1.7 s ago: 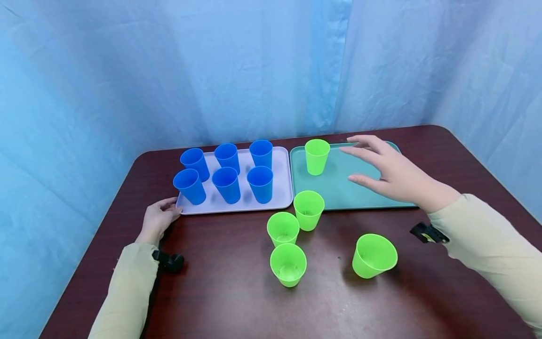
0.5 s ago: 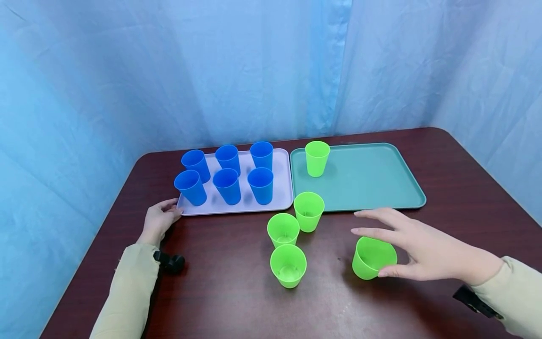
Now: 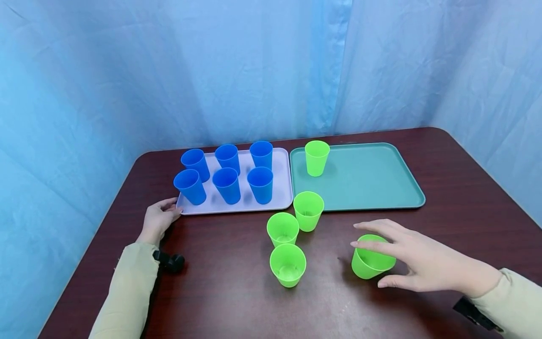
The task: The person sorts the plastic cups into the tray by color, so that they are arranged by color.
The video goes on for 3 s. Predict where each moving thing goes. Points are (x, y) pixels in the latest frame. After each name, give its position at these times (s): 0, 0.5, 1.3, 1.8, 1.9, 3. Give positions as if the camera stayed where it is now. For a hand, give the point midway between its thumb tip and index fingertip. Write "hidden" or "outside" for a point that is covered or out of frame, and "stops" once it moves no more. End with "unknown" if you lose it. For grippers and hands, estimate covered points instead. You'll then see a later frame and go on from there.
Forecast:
green plastic cup: (372, 258) (372, 257) (362, 237) (349, 195) (347, 192) (347, 160)
right hand: (368, 264) (365, 265) (355, 243) (343, 196) (341, 192) (344, 156)

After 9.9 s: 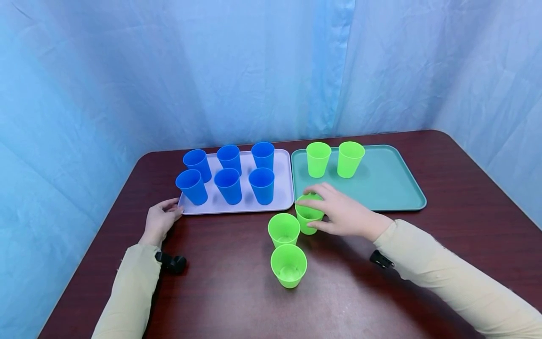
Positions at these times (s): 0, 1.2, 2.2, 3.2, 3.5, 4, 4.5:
green plastic cup: (310, 215) (319, 215) (347, 209) (372, 190) (377, 181) (382, 167) (379, 159)
right hand: (306, 215) (313, 215) (341, 206) (369, 186) (374, 178) (377, 165) (375, 154)

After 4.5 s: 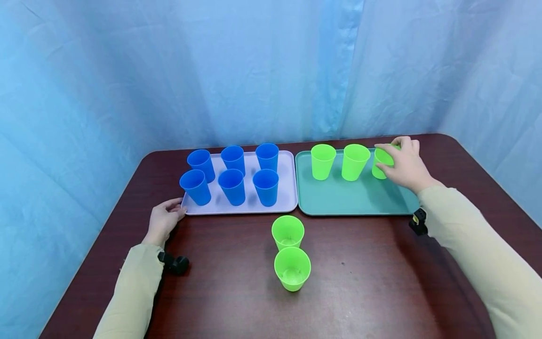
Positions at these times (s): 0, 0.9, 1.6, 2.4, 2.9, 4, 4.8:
right hand: (381, 156) (384, 151) (384, 151) (389, 143) (369, 148) (301, 212) (289, 239)

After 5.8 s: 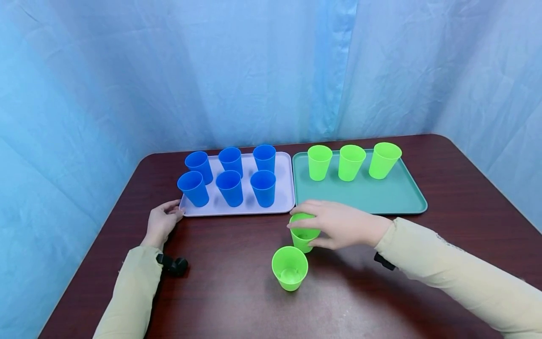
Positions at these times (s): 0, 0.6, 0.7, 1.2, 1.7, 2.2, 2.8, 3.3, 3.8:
green plastic cup: (304, 233) (316, 233) (318, 233) (320, 232) (322, 231) (323, 201) (325, 192) stops
right hand: (303, 236) (314, 237) (315, 236) (316, 232) (318, 229) (321, 200) (322, 189) (319, 187) (318, 185)

